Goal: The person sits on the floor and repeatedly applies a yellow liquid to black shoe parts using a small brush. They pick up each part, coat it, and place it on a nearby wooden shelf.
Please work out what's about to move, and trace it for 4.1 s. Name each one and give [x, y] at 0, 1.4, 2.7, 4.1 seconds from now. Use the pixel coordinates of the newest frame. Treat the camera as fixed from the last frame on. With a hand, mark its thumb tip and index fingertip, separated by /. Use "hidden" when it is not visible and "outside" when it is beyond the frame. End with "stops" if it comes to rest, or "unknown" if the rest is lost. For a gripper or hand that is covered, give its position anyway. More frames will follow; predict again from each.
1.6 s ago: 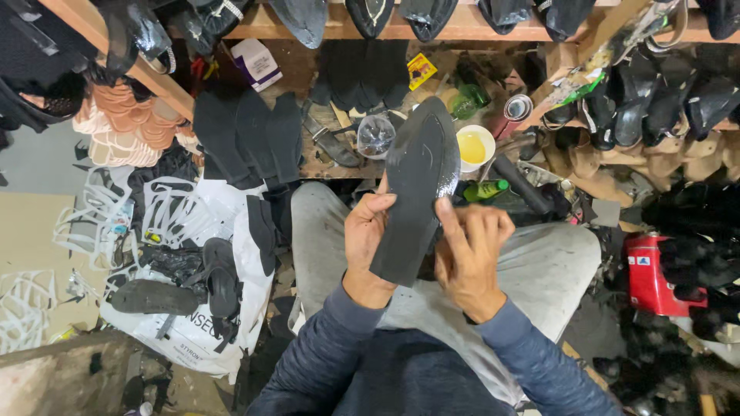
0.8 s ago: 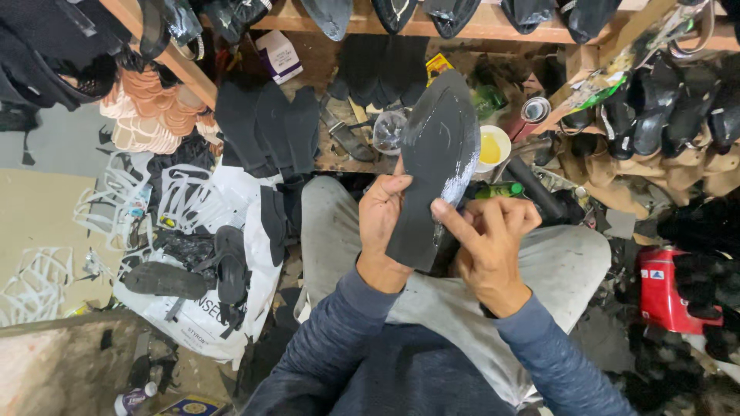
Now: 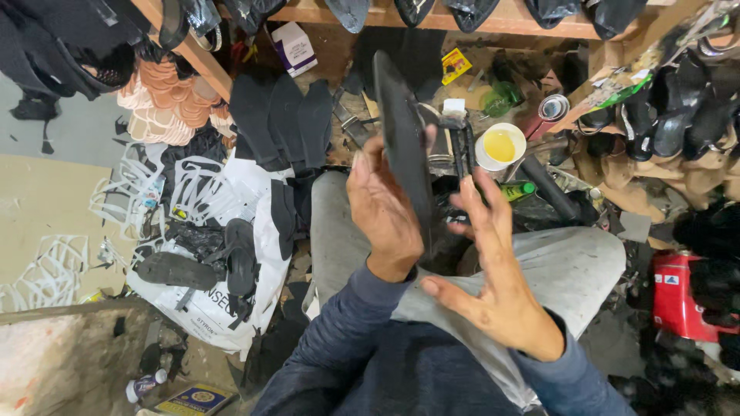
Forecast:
black pointed shoe sole: [404, 144] [416, 224] [428, 205] [416, 220]
left hand: [358, 161]/[394, 140] [374, 204]/[427, 162] [381, 186]/[438, 140] [380, 202]/[419, 160]
right hand: [429, 280]/[458, 192] [471, 234]/[438, 210] [485, 217]/[463, 182] [477, 216]/[435, 188]

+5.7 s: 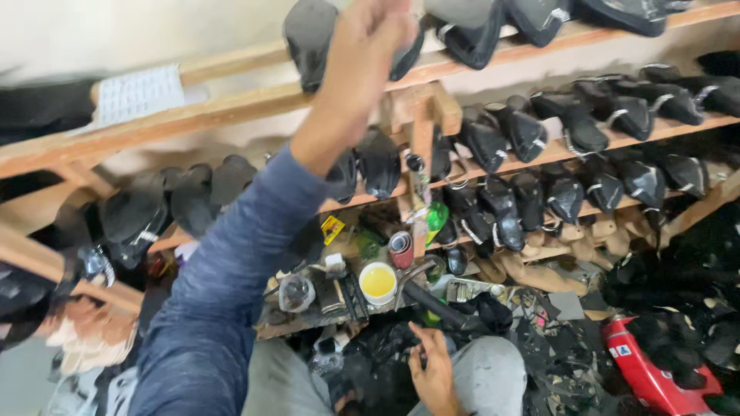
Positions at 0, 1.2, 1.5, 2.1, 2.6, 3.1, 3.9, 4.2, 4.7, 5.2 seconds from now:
black pointed shoe sole: hidden [241, 312] [243, 350] outside [236, 365] [241, 343] [201, 391] [215, 395] [229, 392] [239, 361]
left hand: [391, 84]/[403, 42] [239, 318]/[238, 313] [232, 381]/[250, 351] [191, 412]/[226, 365] [212, 358]/[243, 314] [213, 341]/[242, 289] [182, 362]/[217, 315] [197, 378]/[256, 330] [200, 384]/[258, 331] [205, 366]/[241, 309]
right hand: [415, 350]/[413, 323] [341, 374]/[348, 335] [305, 377]/[322, 317] [351, 299]/[373, 285] [310, 346]/[303, 329] [306, 392]/[260, 366] [281, 415]/[261, 334] [315, 345]/[280, 311] [323, 345]/[284, 326] [296, 388]/[255, 382]

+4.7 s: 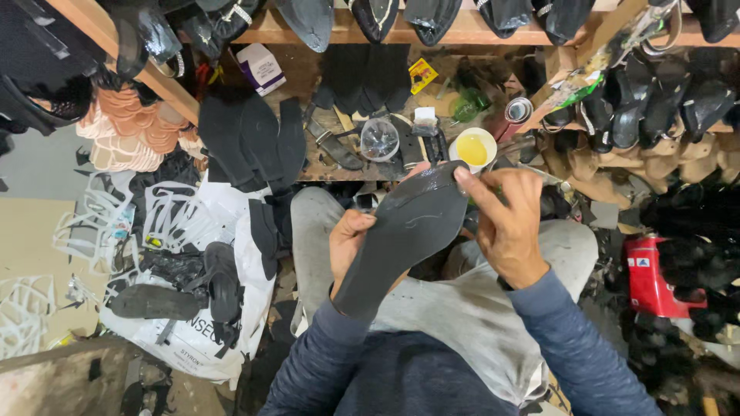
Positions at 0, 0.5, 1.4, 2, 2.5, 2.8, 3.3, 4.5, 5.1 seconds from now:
black pointed shoe sole: [405, 235] [393, 203] [407, 194] [425, 179] [407, 167] [377, 168] [387, 242] [387, 216] [386, 226]
left hand: [362, 218]/[423, 175] [351, 200]/[385, 146] [372, 196]/[397, 149] [383, 187]/[409, 151] [370, 183]/[412, 138] [340, 178]/[361, 143] [366, 210]/[417, 179] [356, 189]/[395, 152] [344, 183]/[405, 167]
right hand: [482, 207]/[459, 177] [443, 242]/[407, 228] [437, 228]/[427, 197] [440, 243]/[407, 215] [435, 262]/[387, 237] [410, 284]/[409, 216] [467, 203]/[461, 156] [435, 265]/[404, 233] [440, 254]/[385, 247]

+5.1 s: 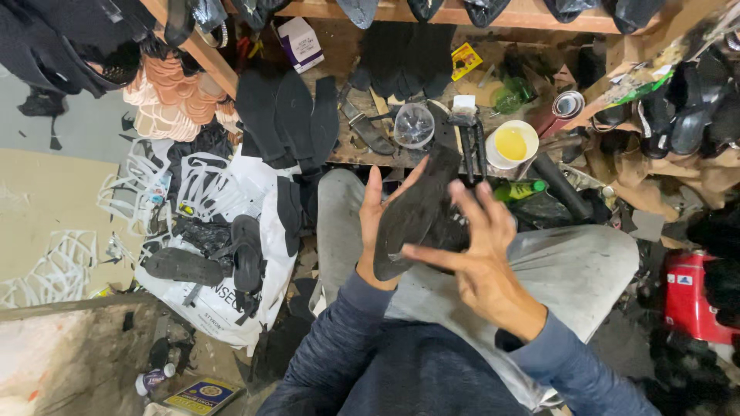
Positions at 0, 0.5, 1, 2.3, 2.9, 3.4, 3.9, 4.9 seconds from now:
black pointed shoe sole: [414, 215] [422, 226] [419, 233] hidden hidden hidden hidden hidden
black pointed shoe sole: [325, 120] [325, 120] [325, 120] [325, 120] [325, 120] [333, 121] [348, 204] [464, 159]
left hand: [375, 167]/[440, 155] [381, 175]/[448, 166] [400, 199]/[442, 203] unknown
right hand: [467, 249]/[412, 236] [477, 239]/[426, 222] [560, 217]/[564, 179] [597, 229]/[619, 198] [576, 215]/[589, 187] [513, 229]/[524, 201] [493, 163]/[513, 140] [489, 246]/[481, 207]

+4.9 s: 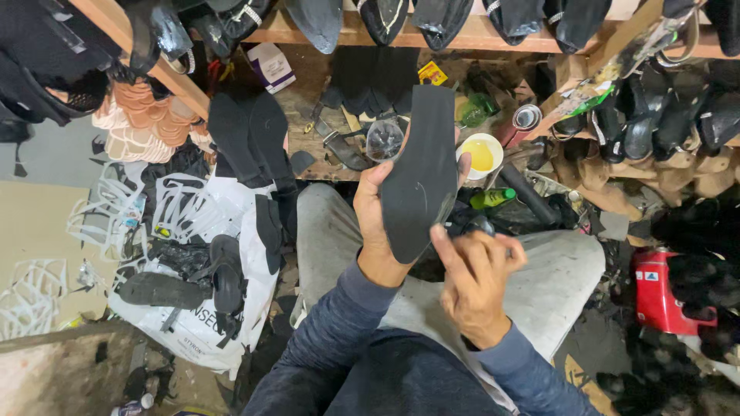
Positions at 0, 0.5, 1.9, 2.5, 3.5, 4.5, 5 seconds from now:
black pointed shoe sole: [421, 177] [409, 183] [402, 227] [381, 215] [422, 197] [372, 174] [376, 249]
left hand: [386, 163]/[428, 116] [375, 167]/[405, 115] [367, 211]/[421, 166] [351, 215]/[375, 193] [385, 193]/[417, 143] [347, 173]/[362, 126] [362, 207]/[414, 177]
right hand: [455, 257]/[442, 221] [450, 253]/[417, 221] [471, 233]/[438, 215] [467, 167]/[474, 152] [464, 235]/[441, 198] [424, 276]/[383, 259] [459, 220]/[465, 159]

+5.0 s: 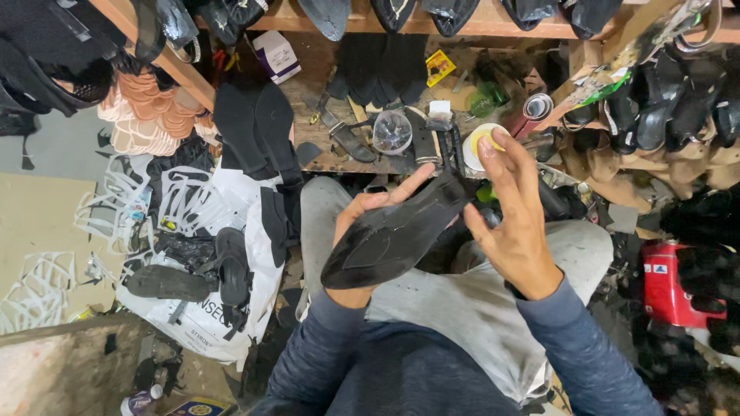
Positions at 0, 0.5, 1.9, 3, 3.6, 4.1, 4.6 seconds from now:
black pointed shoe sole: [393, 237] [401, 238] [381, 221] [417, 211] [637, 169] hidden hidden
left hand: [373, 196]/[426, 166] [371, 209]/[435, 164] [344, 196]/[386, 175] [368, 182]/[425, 166] [632, 65]/[671, 102] outside outside
right hand: [471, 210]/[480, 147] [489, 209]/[472, 174] [472, 151]/[485, 147] [444, 222]/[424, 194] [610, 223]/[619, 199] [628, 228]/[648, 207] [637, 229]/[655, 209]

